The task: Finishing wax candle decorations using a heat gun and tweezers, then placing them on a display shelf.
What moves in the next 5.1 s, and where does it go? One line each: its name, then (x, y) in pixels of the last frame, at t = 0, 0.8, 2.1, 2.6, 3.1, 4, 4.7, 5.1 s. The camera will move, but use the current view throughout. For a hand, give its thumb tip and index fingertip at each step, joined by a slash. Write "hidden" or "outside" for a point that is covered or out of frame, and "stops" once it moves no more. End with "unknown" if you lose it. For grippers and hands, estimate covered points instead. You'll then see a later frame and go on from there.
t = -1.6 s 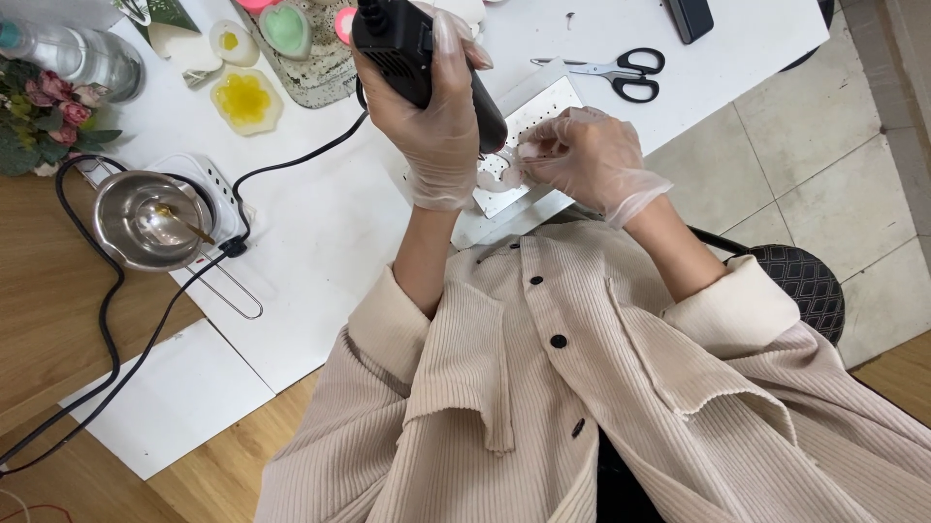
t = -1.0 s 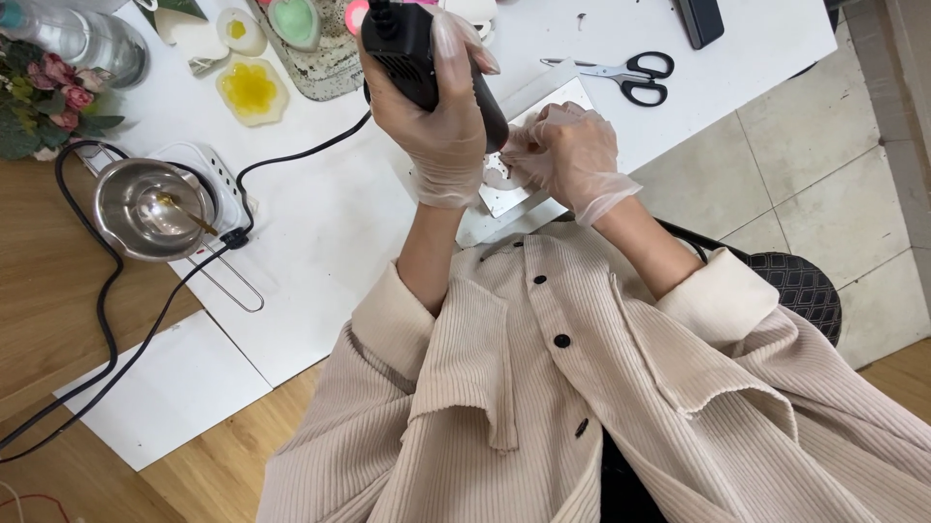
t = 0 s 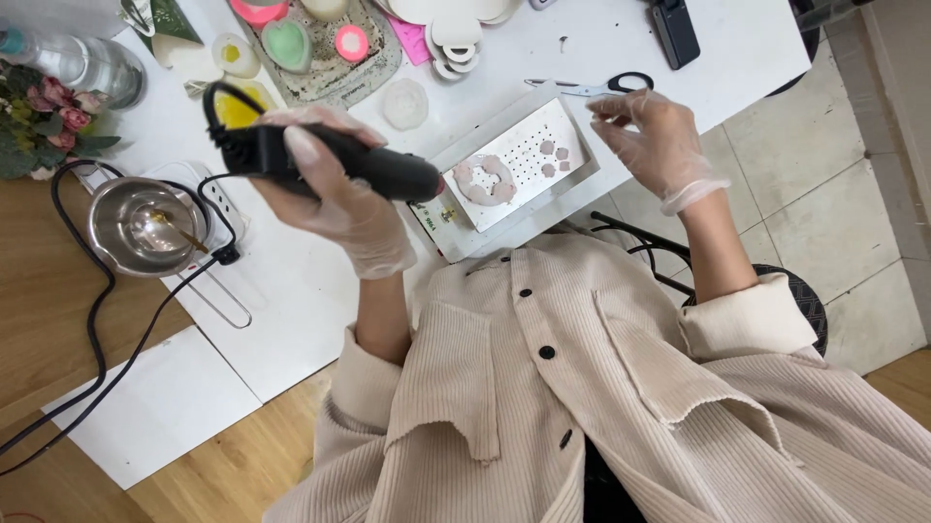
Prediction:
black heat gun: (332, 161) (428, 208) (466, 218) (452, 192) (432, 130) (439, 126) (427, 146) (439, 110)
small pink wax flower: (547, 147) (603, 102) (610, 84) (602, 90) (593, 90) (583, 92) (574, 95) (551, 105)
left hand: (303, 133)/(293, 118) (386, 187)/(377, 176) (436, 201)/(414, 195) (414, 169)/(393, 156) (391, 97)/(392, 94) (418, 87)/(409, 82) (401, 115)/(386, 110) (421, 67)/(410, 66)
right hand: (598, 129)/(597, 111) (609, 118)/(610, 94) (623, 90)/(615, 74) (611, 95)/(603, 75) (601, 96)/(604, 79) (594, 98)/(594, 86) (591, 98)/(592, 86) (562, 105)/(562, 93)

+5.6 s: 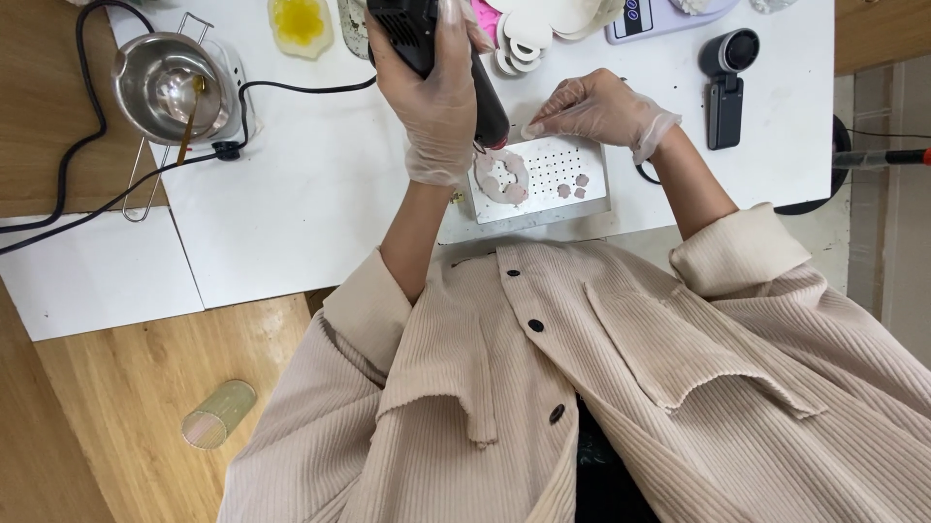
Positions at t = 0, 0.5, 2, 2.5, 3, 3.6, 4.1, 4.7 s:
black heat gun: (448, 61) (446, 65) (418, 72) (361, 103) (380, 147) stops
pink wax wreath ring: (502, 176) (502, 176) (502, 176) (502, 176) (527, 174) stops
small pink wax flower: (528, 132) (512, 141) (511, 150) (511, 150) hidden hidden hidden hidden
left hand: (455, 18)/outside (453, 11)/outside (406, 26)/(404, 12) (304, 60)/(335, 57) (324, 110)/(348, 99) (322, 106)/(347, 100) (325, 109)/(345, 98) (334, 106)/(356, 101)
right hand: (538, 137)/(540, 126) (527, 140)/(523, 129) (521, 143)/(509, 95) (522, 162)/(508, 86) (519, 217)/(566, 112) (564, 184)/(520, 102) (526, 212)/(552, 87) (527, 182)/(501, 99)

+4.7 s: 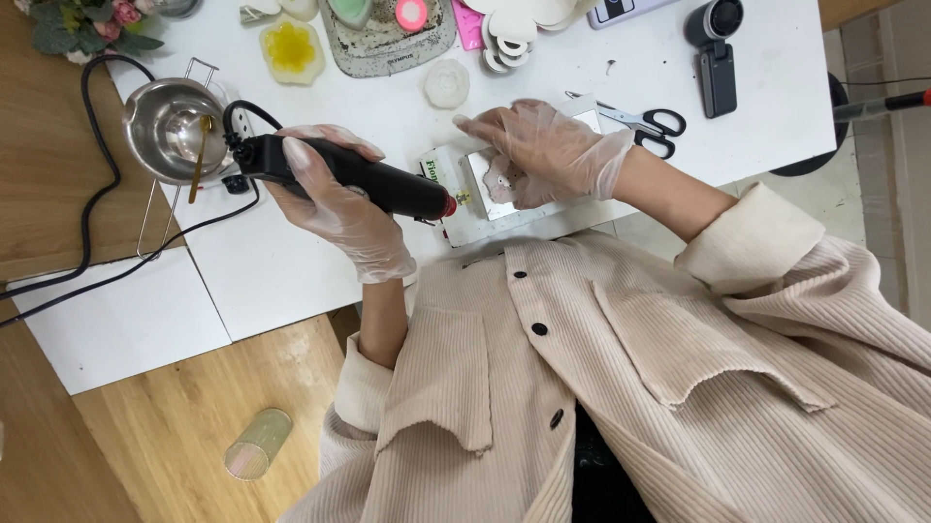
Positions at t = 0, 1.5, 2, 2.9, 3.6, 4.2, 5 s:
black heat gun: (346, 176) (402, 93) (409, 97) (409, 94) (406, 91) (403, 93) (388, 98)
pink wax wreath ring: (508, 177) (483, 194) stops
small pink wax flower: hidden (581, 141) (566, 128) (494, 147) (495, 151) (497, 156) (504, 164)
left hand: (289, 144)/(313, 136) (367, 48)/(371, 31) (384, 46)/(377, 36) (380, 41)/(373, 38) (378, 36)/(368, 30) (374, 38)/(364, 33) (349, 44)/(343, 37)
right hand: (501, 189)/(462, 114) (584, 140)/(590, 133) (578, 126)/(574, 114) (507, 144)/(494, 134) (504, 149)/(494, 142) (506, 160)/(491, 149) (520, 157)/(499, 153)

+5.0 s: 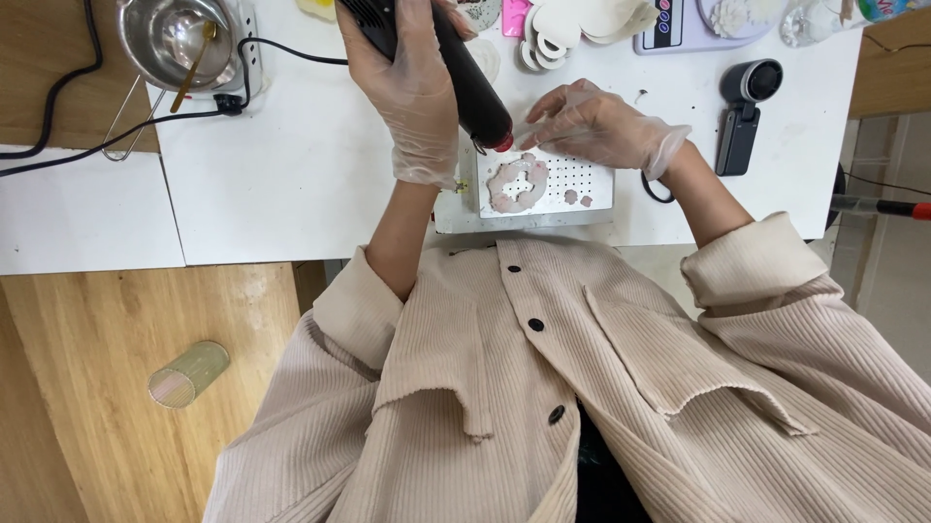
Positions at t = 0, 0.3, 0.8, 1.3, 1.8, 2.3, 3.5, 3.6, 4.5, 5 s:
black heat gun: (441, 61) (439, 63) (420, 64) (425, 66) (433, 65) (438, 66) (389, 75) (390, 73) (372, 108) (378, 114)
pink wax wreath ring: (516, 185) (516, 185) (516, 185) (516, 185) (516, 185) (516, 185) (516, 185) (516, 185) (532, 194) (532, 185)
left hand: outside outside (397, 4)/outside (399, 1)/outside outside outside (352, 16)/(359, 2) (349, 12)/outside (323, 56)/(338, 55) (333, 59)/(353, 63)
right hand: (546, 159)/(526, 149) (545, 168)/(524, 155) (560, 177)/(538, 162) (553, 165)/(549, 152) (547, 154)/(541, 141) (543, 154)/(537, 144) (536, 175)/(526, 152) (535, 173)/(527, 148) (497, 233)/(578, 131) (514, 219)/(543, 119)

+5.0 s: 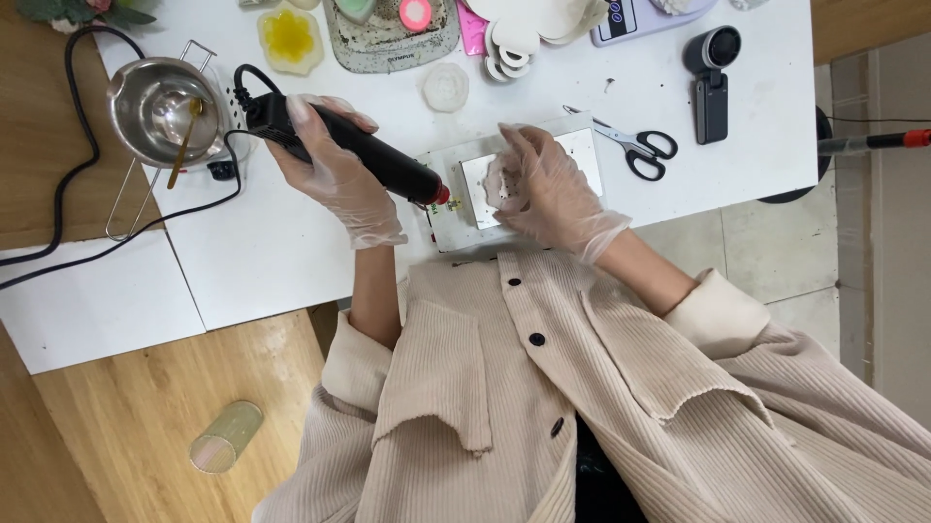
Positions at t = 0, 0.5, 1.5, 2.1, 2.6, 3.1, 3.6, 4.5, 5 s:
black heat gun: (349, 148) (351, 140) (349, 138) (349, 138) (349, 139) (378, 105) (400, 96) (428, 96) (426, 96)
pink wax wreath ring: (508, 183) (485, 198) stops
small pink wax flower: (548, 196) (548, 196) (548, 192) (540, 172) stops
tiny pink wax petal piece: (559, 197) (559, 197) (559, 197) (559, 197) (568, 183) (566, 178) (570, 177) (526, 155) (512, 140)
left hand: (297, 107)/(317, 108) (295, 97)/(318, 94) (291, 96)/(316, 90) (288, 95)/(317, 93) (292, 100)/(317, 88) (339, 65)/(349, 47) (372, 49)/(373, 31) (405, 37)/(401, 30) (406, 30)/(400, 35)
right hand: (501, 220)/(504, 121) (549, 166)/(539, 126) (541, 204)/(548, 168) (559, 199)/(587, 145) (572, 185)/(583, 175) (571, 181)/(583, 176) (575, 179)/(584, 174) (543, 155)/(549, 147) (524, 142)/(529, 135)

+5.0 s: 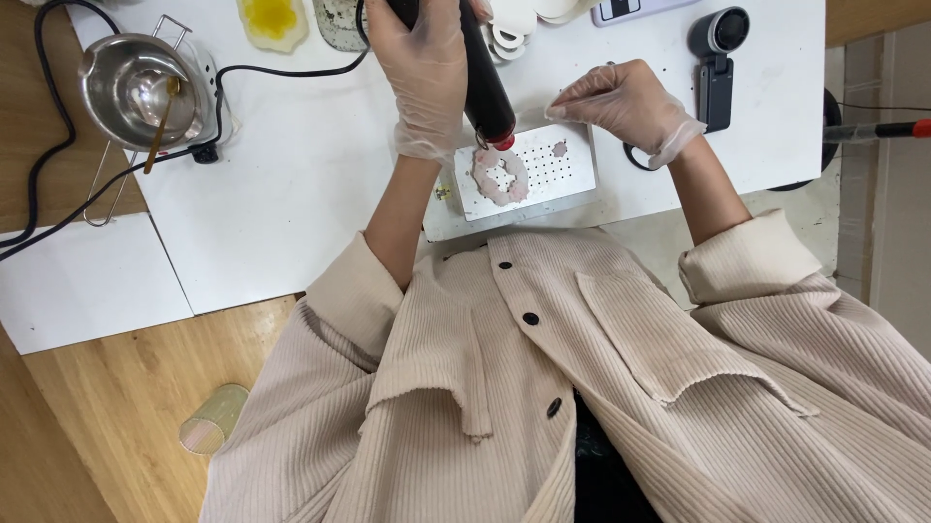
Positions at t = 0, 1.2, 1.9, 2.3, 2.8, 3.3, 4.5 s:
black heat gun: (465, 58) (470, 52) (475, 51) (476, 52) (381, 46) (339, 100) (345, 98)
tiny pink wax petal piece: (551, 112) (516, 142) (519, 142) (518, 143) hidden hidden hidden
left hand: outside outside outside outside outside (310, 41)/(304, 21) (319, 42)/(320, 33)
right hand: (557, 116)/(562, 108) (526, 145)/(529, 133) (524, 149)/(537, 120) (525, 148)/(534, 120) (595, 119)/(604, 105) (488, 212)/(538, 122) (510, 208)/(510, 112)

